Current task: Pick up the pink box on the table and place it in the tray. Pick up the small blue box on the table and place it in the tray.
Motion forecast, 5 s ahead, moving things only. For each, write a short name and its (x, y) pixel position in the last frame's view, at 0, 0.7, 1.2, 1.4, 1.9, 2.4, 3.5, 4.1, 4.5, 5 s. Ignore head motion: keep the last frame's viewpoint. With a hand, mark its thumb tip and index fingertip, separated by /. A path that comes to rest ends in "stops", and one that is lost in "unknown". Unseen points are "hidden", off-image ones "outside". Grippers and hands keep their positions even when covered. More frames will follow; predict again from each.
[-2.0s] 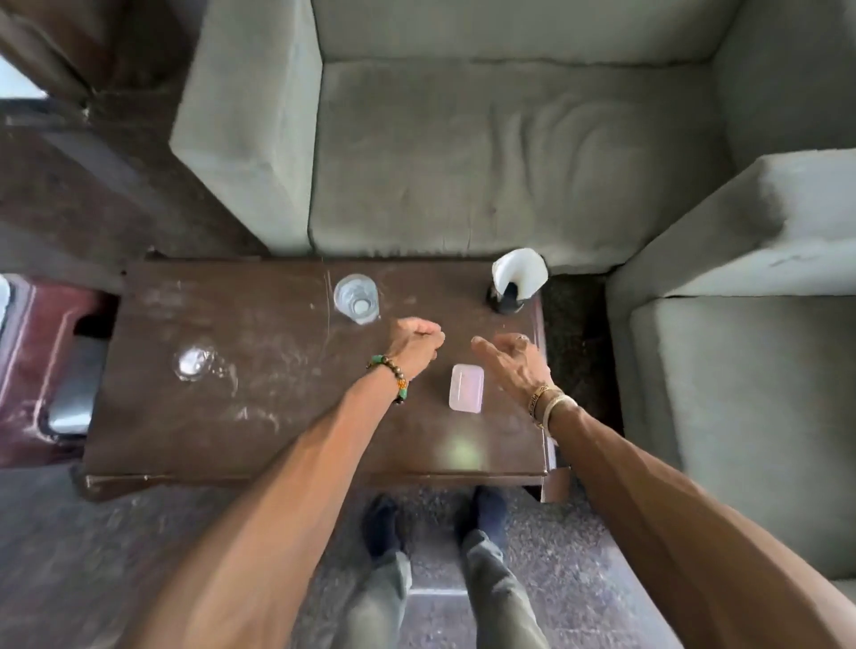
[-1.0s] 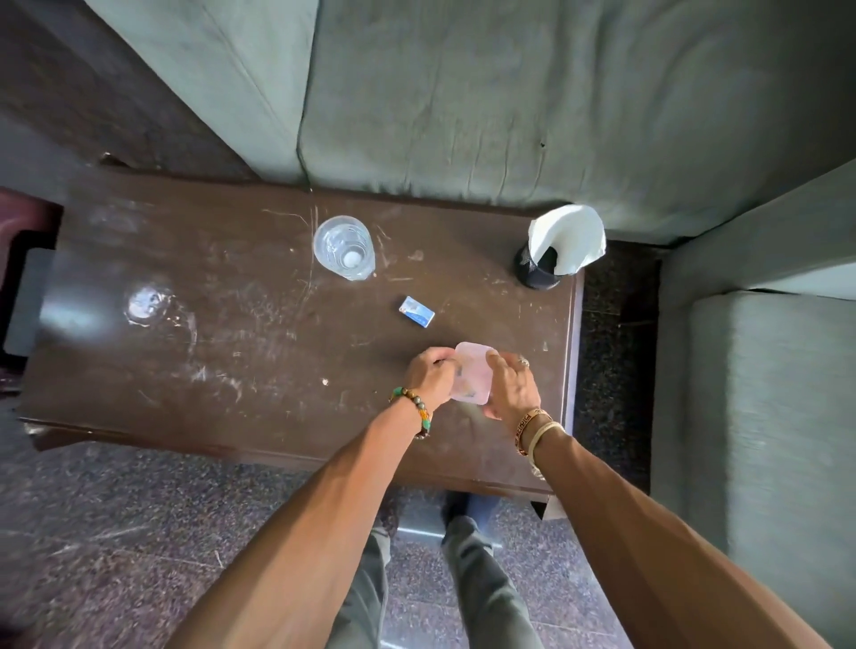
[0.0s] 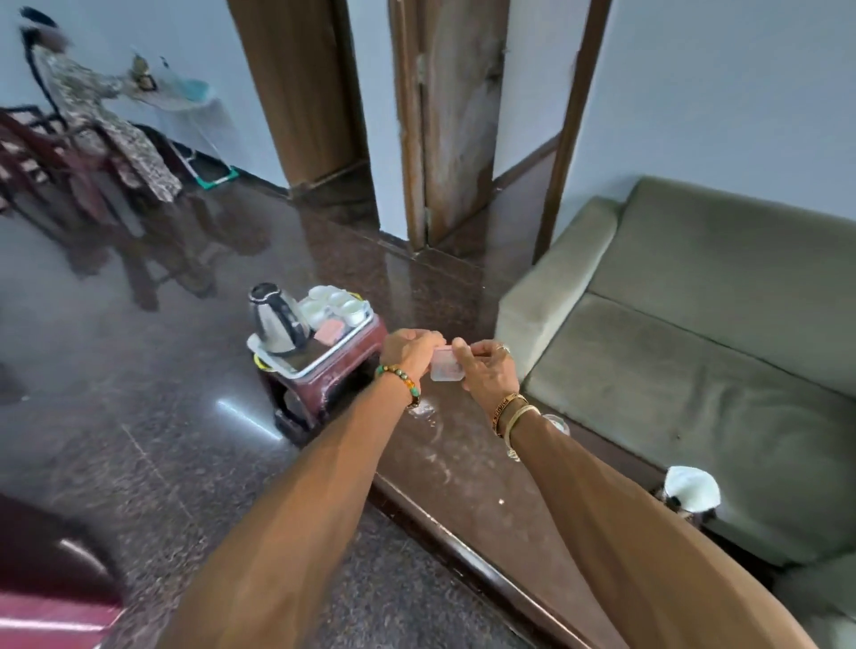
pink plastic box: (447, 363) (254, 368) (241, 310) (248, 310) (293, 278) (324, 298) (329, 332) stops
left hand: (444, 344)/(440, 341) (244, 375)/(241, 353) (225, 310)/(223, 304) (233, 315)/(236, 308) (274, 275)/(281, 269) (307, 289)/(314, 285) (322, 318)/(320, 316) (322, 272)/(320, 277) (354, 257)/(361, 258) (374, 368)/(381, 366)
right hand: (453, 340)/(466, 357) (260, 376)/(267, 355) (255, 312)/(255, 294) (259, 311)/(255, 296) (297, 285)/(305, 278) (324, 299)/(335, 294) (329, 331)/(339, 328) (334, 293)/(352, 295) (354, 273)/(375, 280) (366, 396)/(393, 417)

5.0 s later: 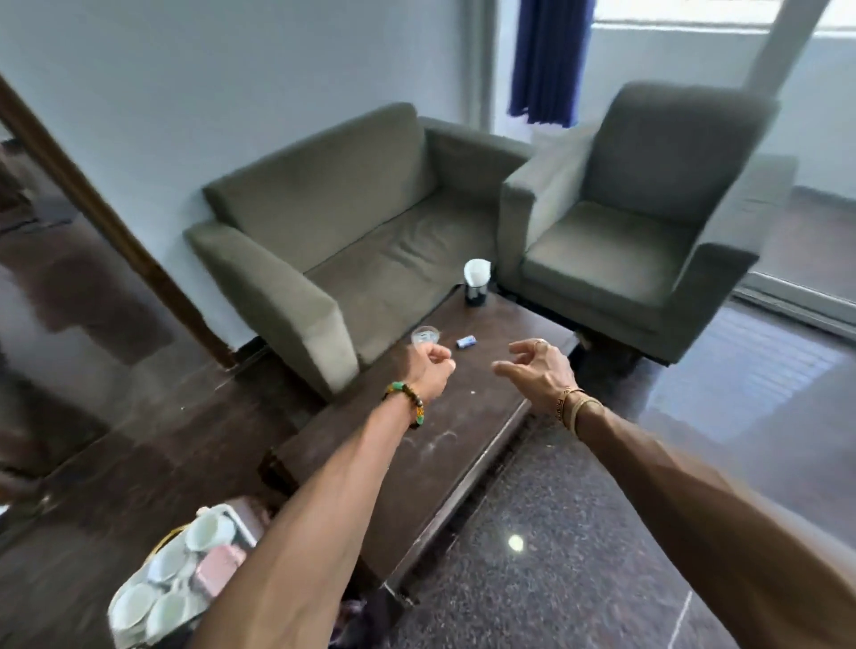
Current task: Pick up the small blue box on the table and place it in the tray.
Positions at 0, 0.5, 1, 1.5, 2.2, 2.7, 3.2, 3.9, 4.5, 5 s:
small blue box: (465, 343) (465, 343) (465, 343) (465, 343) (465, 343) (465, 343) (465, 343) (472, 342) (471, 323) (424, 310)
left hand: (450, 363)/(450, 357) (665, 355)/(664, 348) (713, 250)/(704, 285) (684, 240)/(679, 247) (553, 251)/(557, 248) (490, 257)/(491, 254) (477, 324)/(475, 329) (474, 346)/(467, 352) (477, 329)/(464, 327) (427, 315)/(418, 308)
right hand: (491, 361)/(506, 348) (724, 361)/(739, 355) (767, 295)/(784, 299) (728, 251)/(741, 255) (588, 242)/(592, 244) (515, 242)/(515, 244) (492, 302)/(492, 301) (477, 329)/(467, 336) (476, 314)/(471, 319) (433, 302)/(426, 312)

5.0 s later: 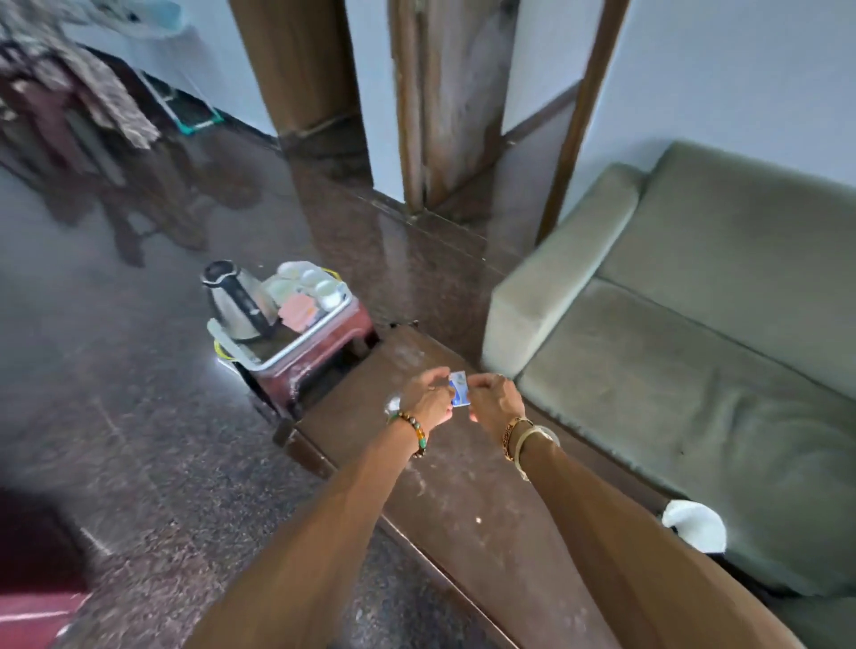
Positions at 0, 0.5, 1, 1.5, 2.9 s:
small blue box: (459, 388) (221, 388) (165, 345) (201, 278) (284, 292)
left hand: (448, 392)/(455, 378) (213, 388)/(222, 377) (152, 344)/(157, 337) (193, 279)/(201, 273) (281, 290)/(288, 294)
right hand: (464, 395)/(456, 391) (224, 393)/(216, 387) (171, 349)/(166, 347) (210, 283)/(204, 282) (278, 298)/(279, 297)

